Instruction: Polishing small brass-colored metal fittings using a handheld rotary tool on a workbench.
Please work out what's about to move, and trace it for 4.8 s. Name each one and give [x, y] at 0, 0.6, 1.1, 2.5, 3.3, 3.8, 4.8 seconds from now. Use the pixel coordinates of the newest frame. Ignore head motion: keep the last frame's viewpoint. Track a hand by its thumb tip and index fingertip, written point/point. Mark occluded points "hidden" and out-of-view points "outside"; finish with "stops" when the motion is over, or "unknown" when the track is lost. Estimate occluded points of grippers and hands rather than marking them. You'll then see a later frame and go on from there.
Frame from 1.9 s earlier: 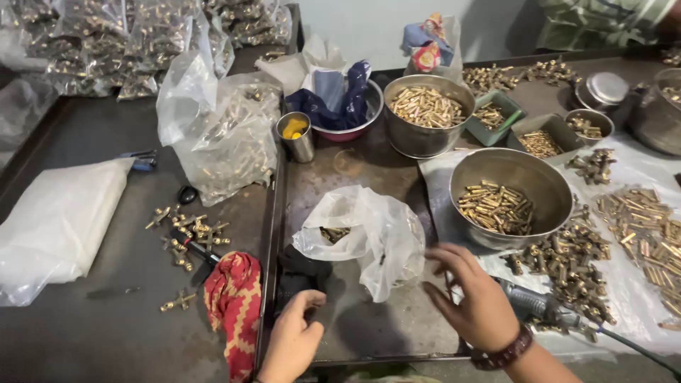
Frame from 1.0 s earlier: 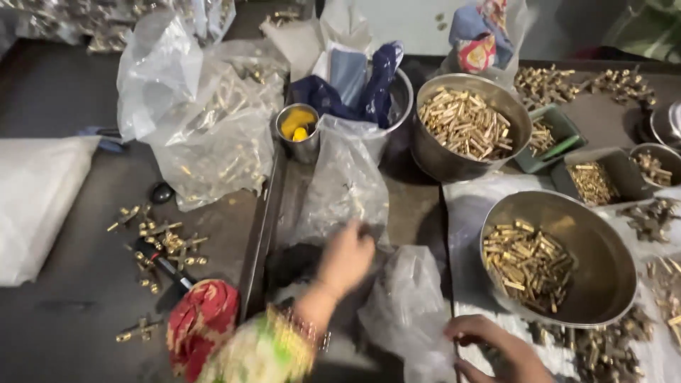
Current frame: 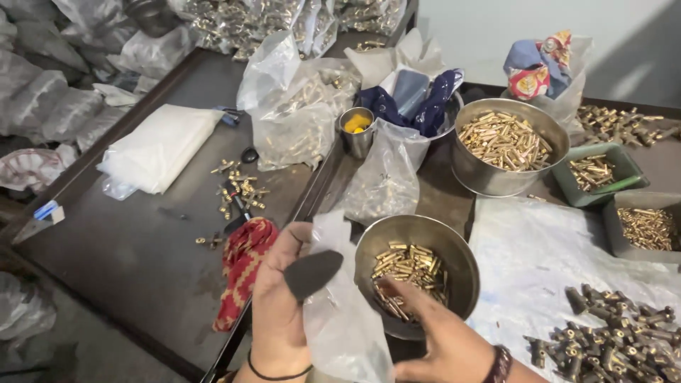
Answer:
translucent plastic bag: [340, 314] [420, 286] [388, 288] [328, 187] [283, 239] [365, 248] [305, 214]
steel bowl of brass fittings: [415, 274] [411, 261] [408, 252] stops
left hand: [327, 262]/[322, 233] [434, 261]/[449, 208] [318, 239]/[338, 226] [268, 211]/[272, 214] [182, 219]/[207, 211] [304, 280]/[318, 251] [283, 247]/[294, 219]
right hand: [388, 368]/[396, 273] [372, 325]/[398, 265] [412, 293]/[380, 277] [339, 283]/[379, 232] [324, 285]/[328, 265] [393, 284]/[396, 256] [297, 281]/[299, 254]

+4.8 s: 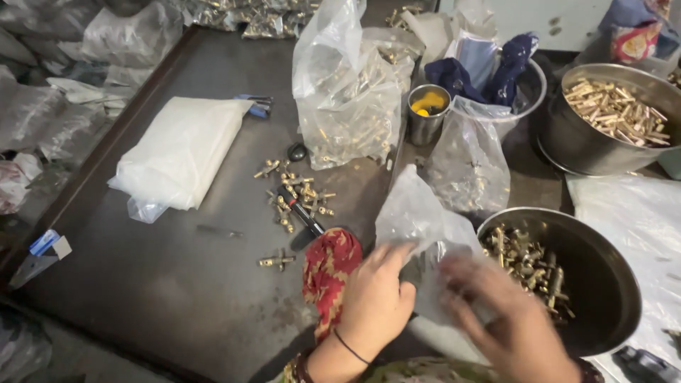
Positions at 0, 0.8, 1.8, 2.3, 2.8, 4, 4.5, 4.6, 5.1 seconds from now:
translucent plastic bag: [428, 239] [448, 262] [447, 222] [432, 235] [420, 186] [418, 150] [426, 164] [429, 174] [420, 175]
spare dark finger guard: [301, 240] [301, 240] [282, 225] [460, 95] stops
left hand: [404, 284]/[409, 246] [394, 246]/[410, 238] [289, 235]/[295, 214] [458, 95]/[454, 67] [406, 247]/[395, 192] [420, 196]/[420, 194] [428, 218]/[426, 221] [437, 229]/[435, 232] [413, 227]/[411, 227]
right hand: [438, 327]/[429, 291] [476, 274]/[471, 248] [482, 208]/[476, 194] [459, 221]/[450, 210] [451, 190]/[451, 170] [432, 176]/[426, 159] [429, 205]/[424, 194] [425, 204]/[425, 192] [421, 213]/[422, 203]

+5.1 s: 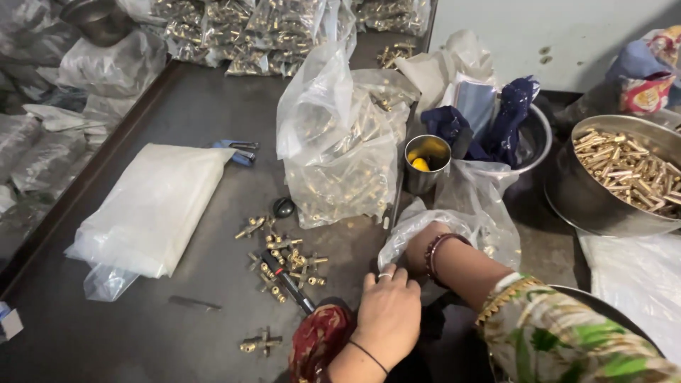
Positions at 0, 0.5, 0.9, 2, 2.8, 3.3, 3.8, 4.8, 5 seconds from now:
translucent plastic bag: [417, 232] [417, 239] [424, 243] [410, 251] stops
left hand: [412, 297]/[408, 294] [411, 317]/[407, 312] [412, 318]/[407, 289] outside outside outside [501, 330]/[504, 324] [548, 333]/[564, 353] [549, 340]/[567, 347]
right hand: [417, 267]/[417, 253] [405, 263]/[402, 256] [416, 274]/[409, 261] outside unknown

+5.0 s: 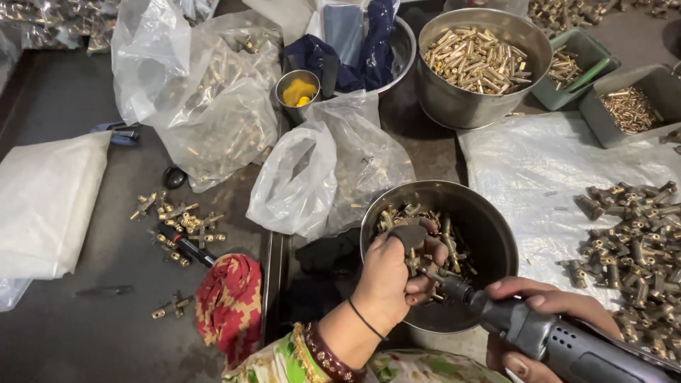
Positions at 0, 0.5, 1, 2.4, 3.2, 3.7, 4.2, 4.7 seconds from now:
grey handheld rotary tool: [569, 340] [592, 321] [521, 348] [553, 333] [536, 331] [539, 337] [543, 340] [541, 347]
left hand: [414, 229]/[430, 231] [420, 232]/[446, 226] [433, 243]/[461, 242] [435, 273]/[434, 222] [414, 266]/[413, 254] [268, 135]/[294, 143] [402, 241]/[413, 228] [399, 226]/[406, 220]
right hand: [513, 343]/[538, 294] [551, 334]/[558, 283] [540, 360]/[518, 340] [485, 330]/[503, 292] [481, 324]/[496, 293] [479, 330]/[495, 293] [479, 330]/[498, 295] [477, 331]/[493, 297]

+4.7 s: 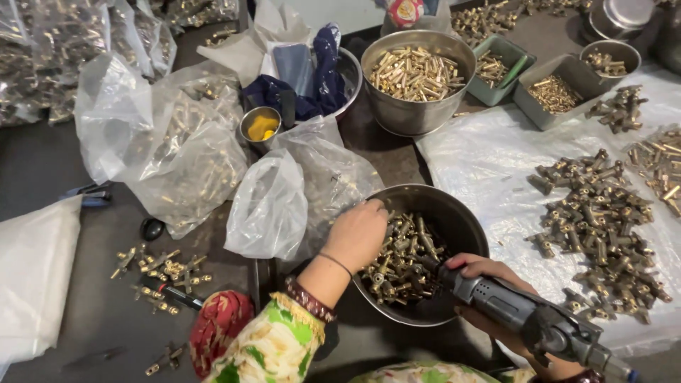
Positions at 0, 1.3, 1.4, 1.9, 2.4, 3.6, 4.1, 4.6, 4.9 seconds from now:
grey handheld rotary tool: [513, 309] [536, 313] [536, 313] [523, 336] [536, 316] [521, 285] [523, 297] [522, 297] [537, 311]
handful of brass fittings: hidden hidden hidden hidden hidden hidden hidden [331, 240] [369, 261]
left hand: [373, 229]/[379, 222] [389, 227]/[408, 250] [391, 228]/[409, 252] [404, 242]/[419, 261] [383, 215]/[417, 254] [326, 197]/[329, 161] [368, 247]/[369, 247] [304, 219]/[332, 222] [346, 223]/[365, 238]
right hand: [459, 309]/[465, 274] [478, 329]/[498, 282] [479, 330]/[501, 283] [506, 335]/[493, 310] [485, 321]/[494, 287] [470, 297]/[477, 259] [463, 303]/[474, 263] [463, 302]/[474, 265] [472, 318]/[488, 273]

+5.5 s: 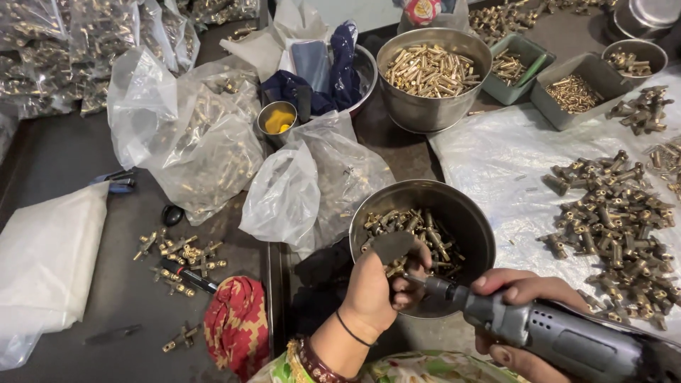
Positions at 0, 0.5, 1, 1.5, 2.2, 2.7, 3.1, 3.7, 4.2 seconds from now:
grey handheld rotary tool: [559, 332] [558, 327] [551, 315] [564, 295] [538, 294] [542, 298] [540, 293] [543, 304] [556, 328]
left hand: [403, 236]/[420, 262] [389, 232]/[418, 256] [379, 226]/[410, 250] [410, 263]/[403, 245] [291, 175]/[295, 139] [402, 233]/[406, 220] [390, 222]/[391, 193] [403, 234]/[412, 226] [406, 237]/[424, 262]
right hand: [489, 348]/[510, 297] [495, 343]/[508, 290] [503, 332]/[512, 280] [516, 298]/[534, 258] [486, 302]/[495, 265] [483, 304]/[492, 268] [487, 302]/[492, 267] [484, 309]/[496, 270] [491, 340]/[506, 294]

